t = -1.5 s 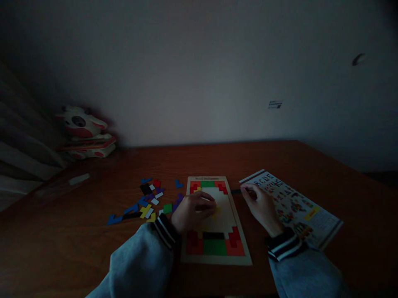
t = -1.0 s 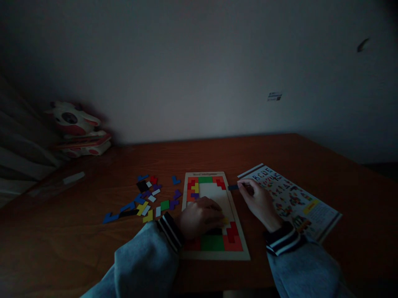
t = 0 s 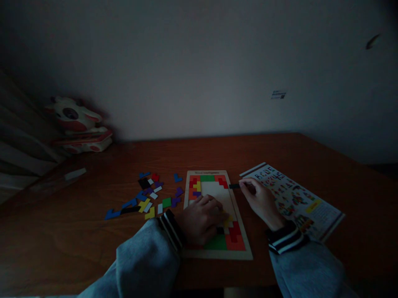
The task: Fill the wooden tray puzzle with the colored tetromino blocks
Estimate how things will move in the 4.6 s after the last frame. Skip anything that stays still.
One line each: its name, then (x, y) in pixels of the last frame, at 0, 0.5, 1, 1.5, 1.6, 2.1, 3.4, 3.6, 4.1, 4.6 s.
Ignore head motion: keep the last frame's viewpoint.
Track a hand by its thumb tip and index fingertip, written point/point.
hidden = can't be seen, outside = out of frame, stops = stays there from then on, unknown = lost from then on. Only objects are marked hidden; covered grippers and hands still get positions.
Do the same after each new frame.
black bar block: (236, 186) (236, 187) (236, 186) (235, 186) (235, 186) (238, 193) (233, 202) (233, 202) (241, 201) (220, 201)
left hand: (217, 228)/(232, 219) (216, 228)/(231, 219) (210, 237)/(228, 232) (210, 237)/(231, 234) (210, 237)/(231, 235) (208, 239)/(229, 235) (211, 244)/(231, 239) (211, 245)/(232, 243) (202, 216)/(219, 212) (200, 227)/(211, 223)
right hand: (241, 183)/(240, 183) (241, 183)/(240, 183) (241, 183)/(240, 183) (241, 183)/(240, 183) (241, 183)/(240, 183) (246, 195)/(242, 192) (238, 225)/(232, 208) (239, 225)/(231, 209) (245, 208)/(246, 210) (223, 206)/(223, 201)

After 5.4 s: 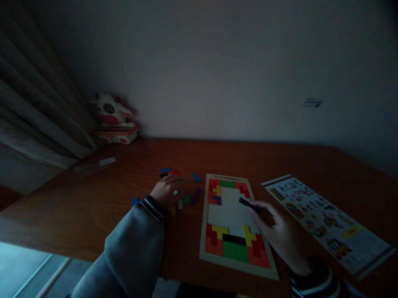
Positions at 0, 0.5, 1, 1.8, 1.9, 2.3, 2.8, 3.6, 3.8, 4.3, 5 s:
black bar block: (247, 204) (244, 202) (227, 192) stops
green square block: (187, 200) (187, 200) (187, 200) (187, 200) (187, 200) (186, 199) (206, 195) (241, 187) (241, 187) (241, 188) (252, 180)
left hand: (185, 188)/(188, 184) (180, 198)/(181, 190) (180, 196)/(182, 189) (183, 201)/(185, 191) (186, 207)/(189, 195) (187, 204)/(190, 196) (197, 201)/(204, 198) (169, 178)/(166, 176) (168, 180)/(168, 178) (164, 178)/(168, 174) (167, 180)/(173, 176)
right hand: (253, 211)/(251, 205) (246, 207)/(246, 203) (232, 195)/(228, 192) (232, 198)/(229, 188) (234, 196)/(231, 187) (249, 184)/(247, 180) (233, 199)/(230, 194) (242, 191)/(242, 189) (242, 192)/(243, 190) (242, 192)/(242, 190) (251, 185)/(253, 185)

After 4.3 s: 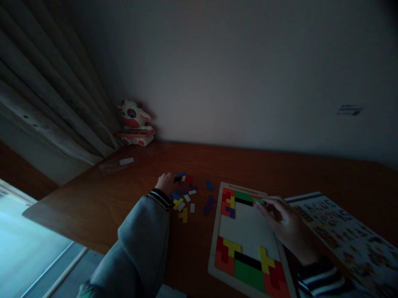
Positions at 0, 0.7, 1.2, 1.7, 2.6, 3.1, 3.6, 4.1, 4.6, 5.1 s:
green square block: (259, 202) (273, 195) (272, 195) (274, 196) (237, 220) (225, 227) (224, 231) stops
black bar block: (178, 178) (181, 180) (182, 181) (184, 180) (220, 199) (218, 201) (223, 201) (248, 207) (261, 203) (270, 211)
black bar block: (177, 180) (179, 182) (180, 183) (182, 182) (218, 200) (216, 202) (221, 203) (223, 200) (226, 202) (226, 202)
left hand: (177, 182)/(181, 178) (180, 184)/(186, 180) (184, 183)/(188, 180) (184, 183)/(189, 179) (221, 202)/(222, 200) (222, 204)/(222, 202) (227, 200)/(228, 199) (227, 199)/(227, 197) (227, 198)/(222, 196) (224, 195)/(221, 191)
right hand: (261, 206)/(260, 204) (271, 199)/(274, 200) (271, 201)/(274, 202) (272, 202)/(275, 202) (244, 224)/(237, 222) (227, 245)/(224, 238) (233, 216)/(231, 210) (250, 209)/(251, 202) (266, 204)/(263, 195) (274, 207)/(269, 201)

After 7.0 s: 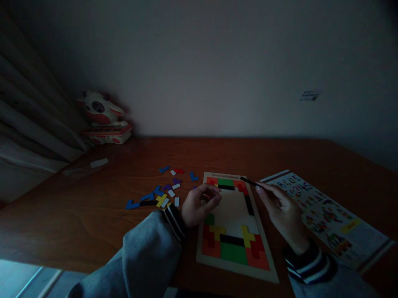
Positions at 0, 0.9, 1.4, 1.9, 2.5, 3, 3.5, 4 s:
black bar block: (251, 183) (250, 181) (244, 168) (246, 168) (249, 170) (236, 190) (228, 222) (229, 224)
blue L-shaped block: (194, 177) (194, 177) (194, 181) (239, 221) (240, 234) (236, 233) stops
left hand: (222, 198)/(220, 194) (194, 184)/(196, 178) (197, 183)/(194, 177) (236, 220)/(230, 217) (239, 244)/(244, 236) (211, 192)/(213, 187) (219, 208)/(221, 204) (218, 217)/(223, 214)
right hand: (260, 193)/(256, 186) (259, 190)/(256, 186) (251, 173)/(248, 171) (253, 173)/(250, 171) (255, 175)/(251, 172) (240, 194)/(234, 191) (230, 219)/(230, 219) (225, 221)/(231, 216)

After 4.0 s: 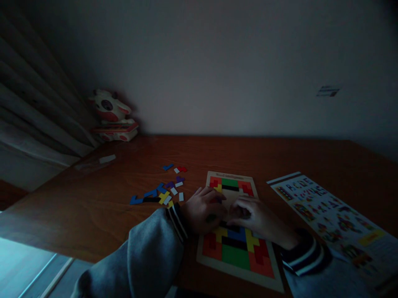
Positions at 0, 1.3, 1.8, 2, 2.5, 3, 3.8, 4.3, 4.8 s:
black bar block: (151, 199) (149, 202) (154, 201) (155, 197) (214, 189) (230, 195) (227, 218) (226, 217) (233, 193)
blue L-shaped block: (136, 200) (136, 200) (136, 200) (136, 200) (136, 200) (136, 200) (136, 200) (136, 200) (137, 211)
left hand: (220, 217)/(225, 215) (149, 206)/(154, 195) (147, 205)/(153, 200) (147, 201)/(155, 196) (208, 190)/(213, 188) (224, 198)/(227, 195) (216, 200)/(221, 197) (187, 192)/(191, 190) (146, 210)/(144, 195)
right hand: (227, 222)/(234, 217) (242, 199)/(239, 201) (243, 198)/(241, 200) (246, 194)/(244, 197) (254, 186)/(252, 183) (240, 198)/(235, 196) (233, 216)/(233, 216) (231, 217)/(231, 218) (241, 198)/(235, 192)

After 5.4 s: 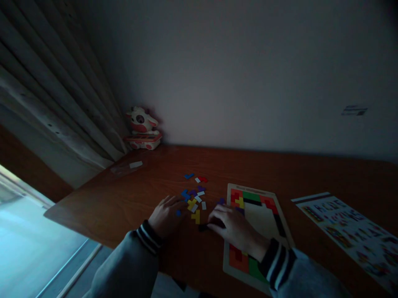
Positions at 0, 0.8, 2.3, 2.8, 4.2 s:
purple zigzag block: (222, 201) (223, 200) (291, 287) (277, 287) (279, 260)
purple zigzag block: (217, 210) (214, 209) (244, 227) (232, 217) (240, 237)
left hand: (189, 211)/(190, 205) (216, 216)/(219, 211) (243, 231)/(248, 227) (232, 220)/(232, 217) (242, 240)/(242, 235)
right hand: (210, 222)/(210, 223) (226, 207)/(221, 201) (296, 296)/(283, 275) outside/(275, 287) (280, 268)/(273, 259)

